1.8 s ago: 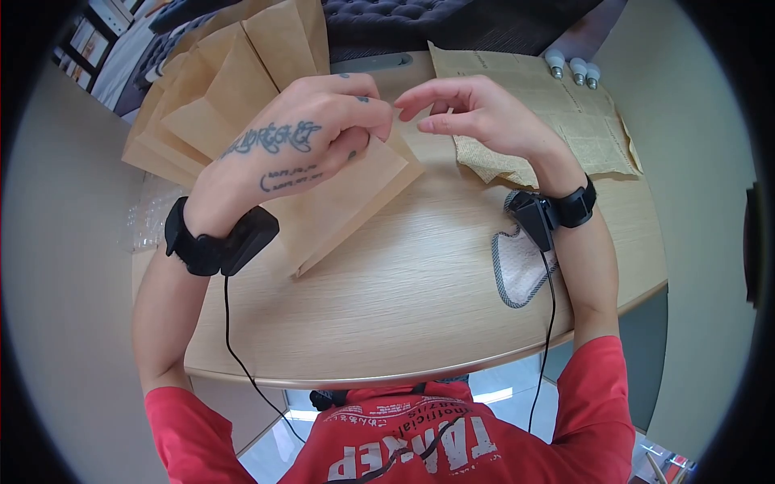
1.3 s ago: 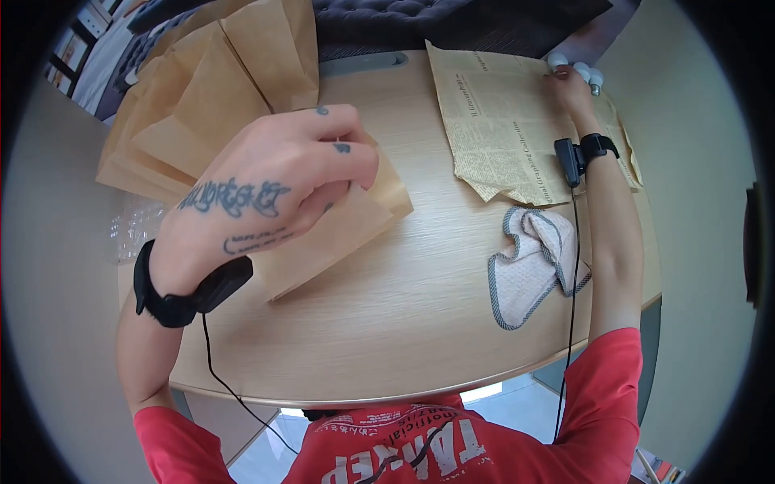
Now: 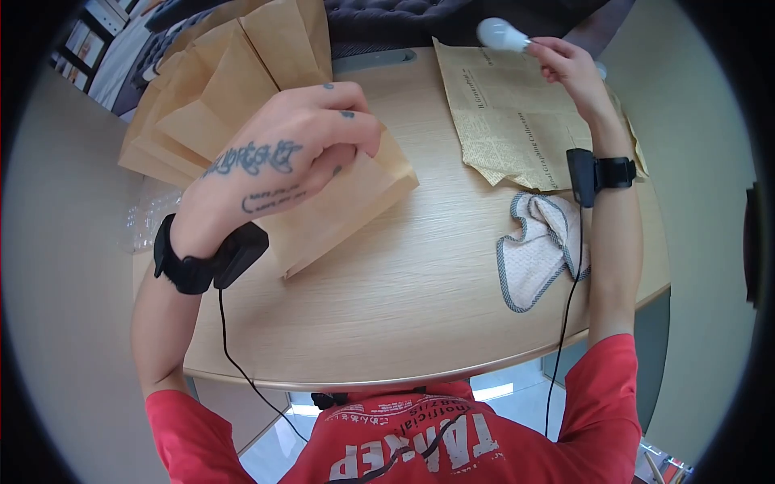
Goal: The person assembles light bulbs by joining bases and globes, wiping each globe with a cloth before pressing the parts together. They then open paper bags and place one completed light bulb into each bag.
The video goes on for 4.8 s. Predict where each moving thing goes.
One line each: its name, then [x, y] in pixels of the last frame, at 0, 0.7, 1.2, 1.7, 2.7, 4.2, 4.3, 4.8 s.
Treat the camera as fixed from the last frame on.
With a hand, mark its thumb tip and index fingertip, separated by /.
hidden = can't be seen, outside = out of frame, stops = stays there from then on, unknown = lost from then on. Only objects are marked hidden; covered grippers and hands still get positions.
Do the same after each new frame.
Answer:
white light bulb: [585, 66] [585, 66] [585, 66] [585, 66] [559, 44] [401, 170] [411, 176] [418, 156]
left hand: [325, 149]/[354, 148] [357, 143]/[376, 145] [349, 146]/[366, 150] [343, 158]/[362, 158] [343, 143]/[357, 141] [368, 143]/[379, 145] [365, 143]/[377, 146] [360, 145]/[371, 146]
right hand: [533, 48]/[528, 47] [390, 157]/[371, 143] [413, 132]/[391, 113] [563, 64]/[573, 62] [570, 57]/[576, 60] [422, 145]/[388, 123] [429, 137]/[398, 116] [427, 173]/[402, 138]

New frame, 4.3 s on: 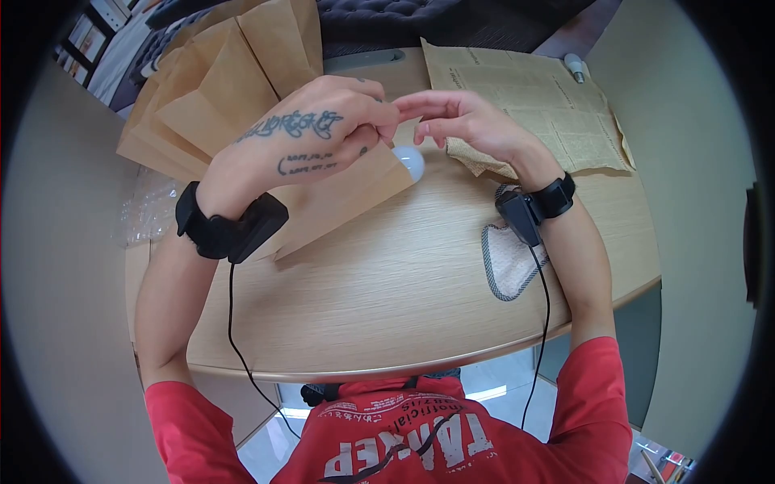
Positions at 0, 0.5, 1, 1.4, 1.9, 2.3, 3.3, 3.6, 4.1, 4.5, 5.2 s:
brown paper bag: [339, 198] [337, 201] [340, 200] [342, 193] [340, 175] [326, 170] [371, 122] [380, 109] [377, 97] [374, 106] [351, 140]
white light bulb: [408, 162] [413, 146] hidden hidden hidden hidden hidden hidden hidden hidden hidden
white light bulb: [574, 67] [574, 67] [574, 67] [574, 67] [574, 67] [574, 67] [574, 67] [577, 64] [567, 61] [564, 57] [189, 113]
left hand: [365, 132]/[377, 134] [361, 134]/[371, 135] [360, 132]/[371, 133] [355, 124]/[366, 125] [329, 99]/[347, 101] [318, 93]/[330, 95] [279, 74]/[291, 75] [280, 81]/[297, 81] [277, 89]/[304, 82] [285, 83]/[304, 76] [311, 65]/[322, 62]
right hand: [423, 129]/[394, 110] [420, 164]/[396, 131] [401, 132]/[382, 101] [393, 153]/[413, 171] [418, 139]/[394, 129] [408, 157]/[394, 150] [532, 56]/[532, 48] [573, 73]/[585, 72] [570, 75]/[581, 81] [575, 54]/[579, 59] [459, 43]/[447, 29]

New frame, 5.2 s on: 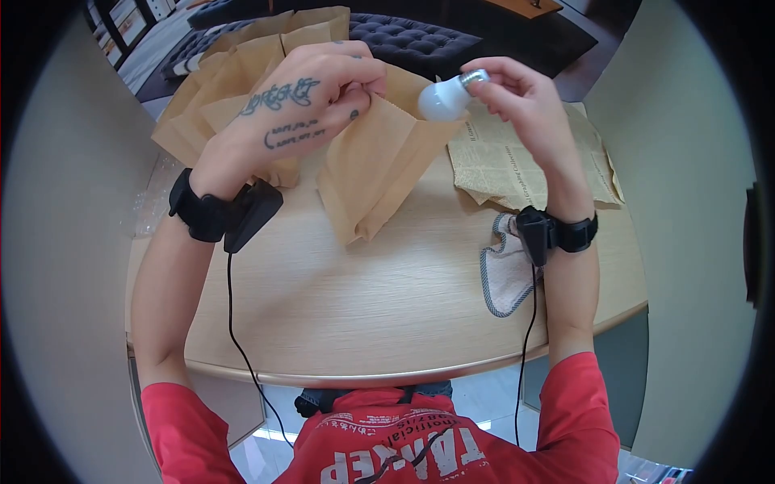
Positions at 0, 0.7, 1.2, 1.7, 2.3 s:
brown paper bag: [379, 157] [349, 174] [375, 149] [365, 145] [360, 141]
left hand: [353, 90]/[364, 88] [342, 93]/[353, 91] [293, 131]/[290, 79] [374, 223]/[313, 142] [360, 221]/[311, 163]
right hand: [473, 85]/[464, 72] [473, 93]/[460, 80] [421, 185]/[409, 134] [384, 232]/[363, 155] [383, 214]/[389, 167]

